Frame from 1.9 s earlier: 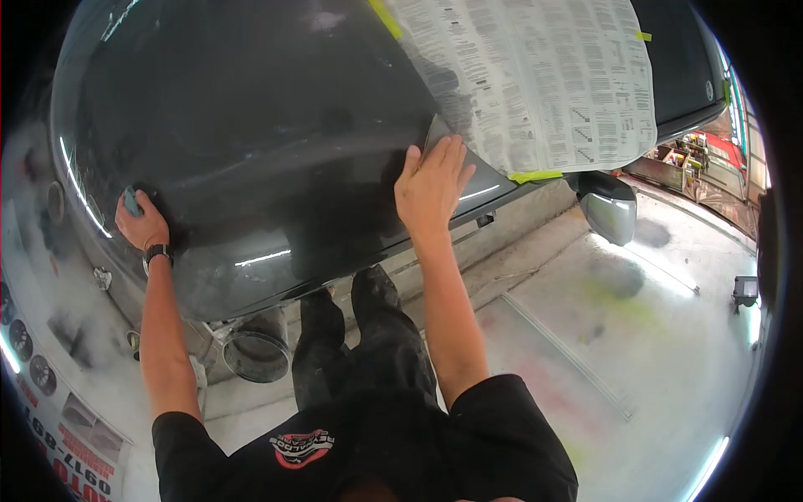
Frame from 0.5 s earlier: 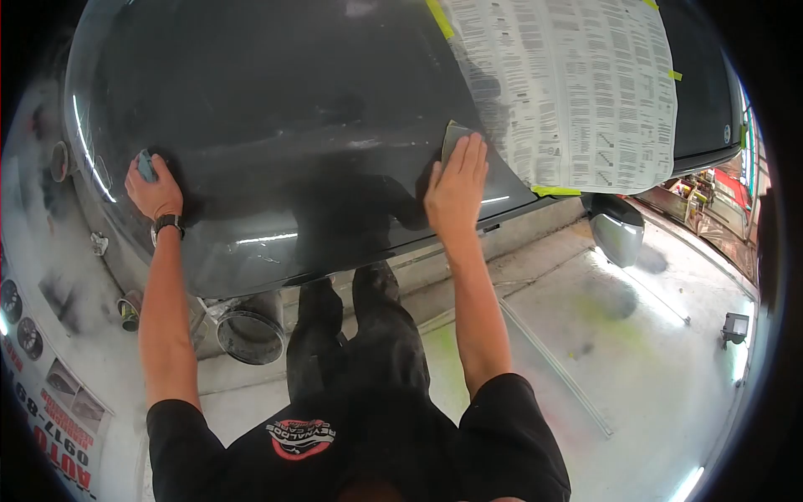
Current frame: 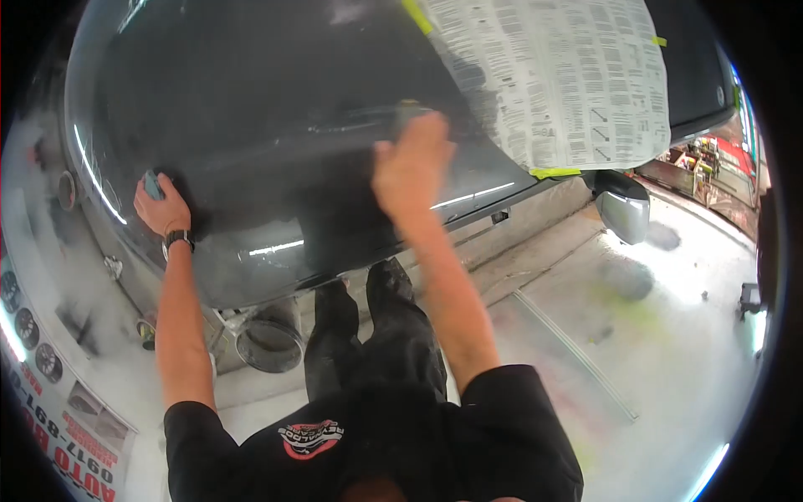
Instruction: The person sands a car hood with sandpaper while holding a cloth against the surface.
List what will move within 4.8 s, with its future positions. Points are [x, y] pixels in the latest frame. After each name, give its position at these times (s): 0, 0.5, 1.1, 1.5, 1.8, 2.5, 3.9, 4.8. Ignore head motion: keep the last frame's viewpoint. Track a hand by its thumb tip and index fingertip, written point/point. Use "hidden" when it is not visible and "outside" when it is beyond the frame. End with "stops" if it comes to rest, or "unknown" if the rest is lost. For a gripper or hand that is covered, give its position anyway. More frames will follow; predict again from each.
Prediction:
gray folded sandpaper: [413, 120] [323, 133] [362, 135] [306, 75] [334, 27] [370, 59] [419, 79] [430, 88]
crumpled blue cloth: [153, 186] [154, 185] [154, 186] [154, 187] [153, 186] [152, 186] [227, 148] [227, 147]
left hand: [160, 174]/[142, 177] [162, 173]/[144, 177] [162, 175]/[143, 176] [161, 175]/[143, 176] [159, 174]/[142, 175] [159, 177]/[143, 176] [244, 129]/[220, 131] [239, 132]/[216, 134]
right hand: [378, 146]/[420, 118] [306, 172]/[327, 126] [361, 167]/[372, 125] [307, 103]/[312, 62] [313, 55]/[335, 18] [355, 89]/[375, 51] [402, 109]/[423, 72] [416, 123]/[438, 85]

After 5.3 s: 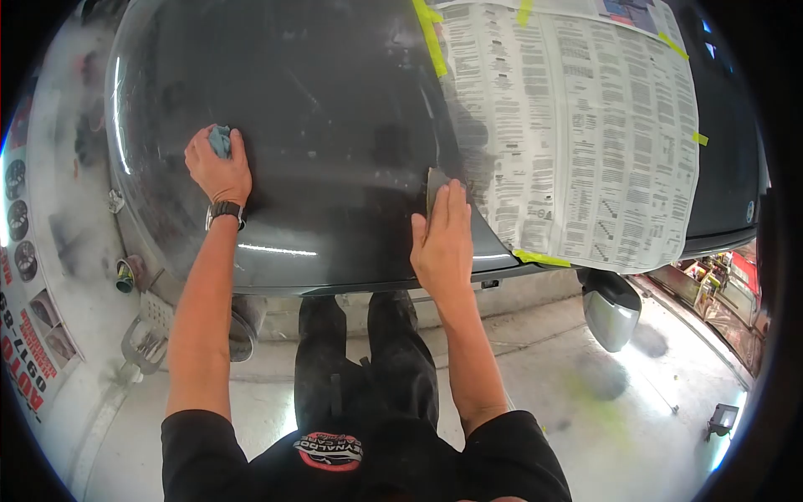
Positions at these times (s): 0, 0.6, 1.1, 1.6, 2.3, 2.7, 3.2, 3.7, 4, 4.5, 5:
gray folded sandpaper: [439, 188] [409, 108] [407, 67] [402, 64] [408, 95] [415, 86] [388, 21] [420, 132] [434, 149] [422, 121] [416, 138]
right hand: [408, 217]/[445, 185] [391, 139]/[423, 104] [389, 99]/[419, 65] [387, 88]/[415, 61] [392, 121]/[419, 90] [401, 118]/[427, 86] [374, 43]/[402, 12] [405, 171]/[431, 129] [417, 192]/[446, 152] [404, 154]/[431, 116] [404, 173]/[426, 132]

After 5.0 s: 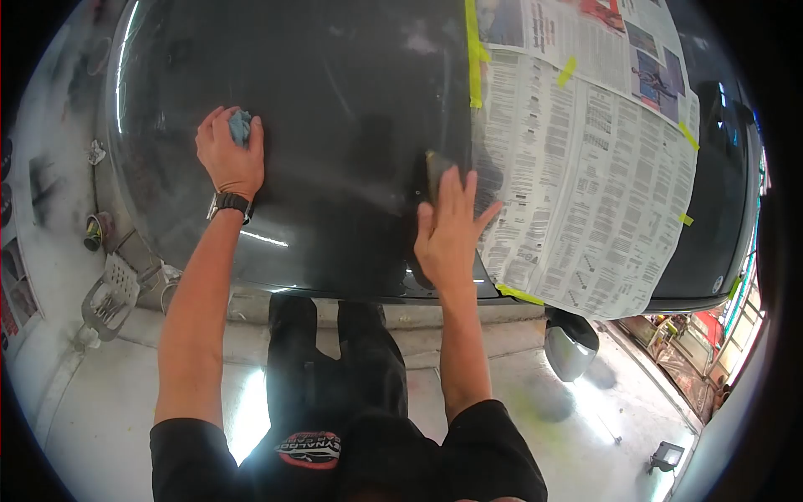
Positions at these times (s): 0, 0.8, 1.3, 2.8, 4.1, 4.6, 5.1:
gray folded sandpaper: [440, 173] [502, 98] [495, 99] [441, 82] [442, 208] [453, 214] [453, 220]
right hand: [422, 203]/[451, 169] [512, 125]/[483, 101] [506, 133]/[477, 108] [411, 108]/[452, 83] [409, 231]/[451, 207] [417, 236]/[460, 216] [417, 241]/[459, 221]

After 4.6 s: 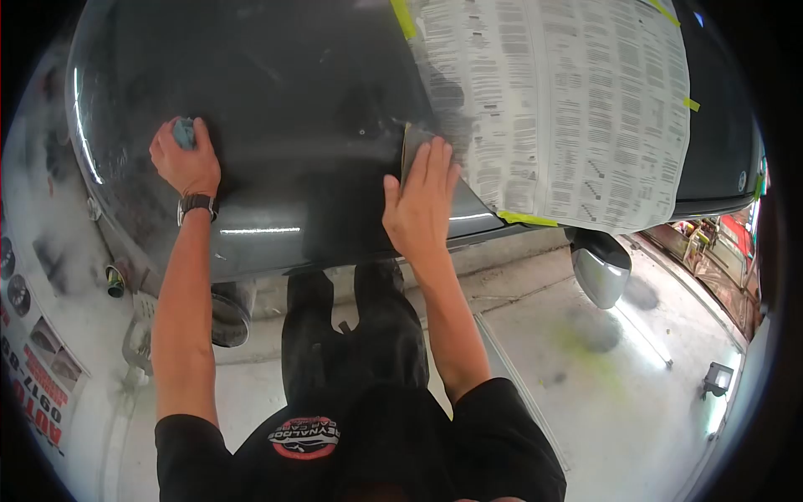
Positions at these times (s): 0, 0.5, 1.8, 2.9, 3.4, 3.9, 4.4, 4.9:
gray folded sandpaper: [418, 146] [419, 152] [378, 69] [359, 106] [309, 22] [285, 10] outside outside
crumpled blue cloth: [183, 133] [183, 133] [184, 134] [185, 134] [185, 133] [187, 133] [186, 132] [134, 172]
left hand: [199, 119]/[176, 118] [199, 119]/[176, 117] [196, 120]/[176, 119] [195, 121]/[173, 118] [194, 123]/[174, 120] [195, 124]/[175, 121] [196, 124]/[175, 122] [141, 163]/[125, 166]
right hand: [384, 179]/[427, 145] [386, 185]/[428, 151] [356, 106]/[388, 63] [355, 151]/[353, 102] [315, 62]/[310, 13] [291, 47]/[281, 6] [272, 17]/outside outside

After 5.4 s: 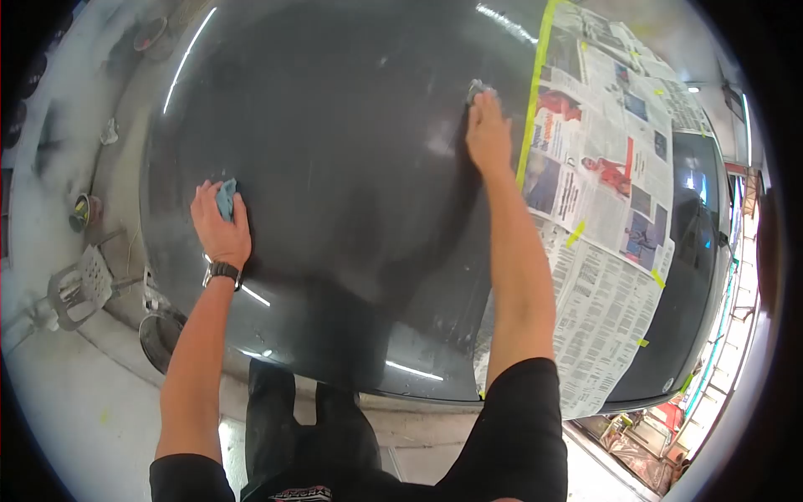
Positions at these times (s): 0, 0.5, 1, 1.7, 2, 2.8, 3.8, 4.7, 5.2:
gray folded sandpaper: [479, 95] [479, 97] [416, 143] [368, 285] [361, 273] [414, 304] [434, 233] [439, 85] [416, 72]
right hand: [467, 117]/[476, 96] [455, 117]/[470, 96] [395, 183]/[410, 144] [362, 314]/[369, 283] [328, 303]/[357, 273] [388, 320]/[423, 307] [410, 265]/[432, 231] [420, 106]/[442, 79] [403, 89]/[415, 67]

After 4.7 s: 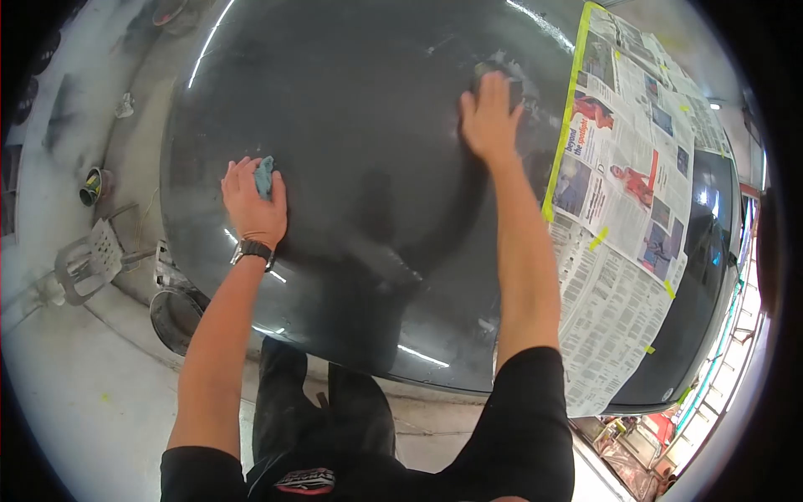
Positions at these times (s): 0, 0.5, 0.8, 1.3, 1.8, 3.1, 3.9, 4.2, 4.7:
gray folded sandpaper: [486, 80] [464, 65] [470, 99] [473, 62] [463, 55] [428, 93] outside [452, 28] [465, 14]
crumpled blue cloth: [263, 177] [266, 176] [269, 171] [269, 170] [268, 173] [313, 87] stops
left hand: [275, 176]/[258, 160] [276, 173]/[258, 153] [280, 170]/[263, 148] [278, 173]/[263, 150] [279, 173]/[263, 148] [323, 87]/[310, 60] stops
right hand: [465, 98]/[488, 74] [451, 80]/[463, 59] [463, 121]/[471, 90] [470, 80]/[475, 57] [463, 80]/[467, 51] [423, 127]/[432, 90] [469, 5]/outside [459, 46]/[458, 25] [471, 30]/[470, 15]

